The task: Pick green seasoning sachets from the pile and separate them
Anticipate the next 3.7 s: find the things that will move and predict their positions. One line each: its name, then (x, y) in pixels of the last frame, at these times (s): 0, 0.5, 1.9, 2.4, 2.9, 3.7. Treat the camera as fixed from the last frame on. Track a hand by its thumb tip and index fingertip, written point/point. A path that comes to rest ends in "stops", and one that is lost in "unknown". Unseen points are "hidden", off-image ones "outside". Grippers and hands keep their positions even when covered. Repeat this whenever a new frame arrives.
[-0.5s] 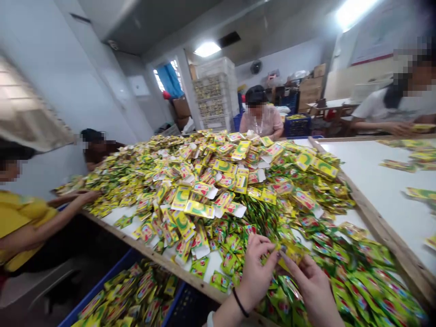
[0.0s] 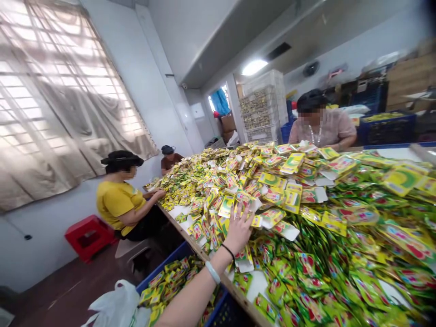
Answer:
yellow seasoning sachet: (399, 323) outside hidden hidden hidden hidden
small yellow carton: (244, 202) (330, 285) hidden hidden hidden hidden
yellow seasoning sachet: hidden hidden hidden hidden (370, 240) (385, 273)
left hand: (253, 227)/(257, 213) (358, 325)/(353, 301) (347, 312)/(355, 283) (360, 286)/(365, 267) (363, 249)/(357, 234) (362, 256)/(368, 272)

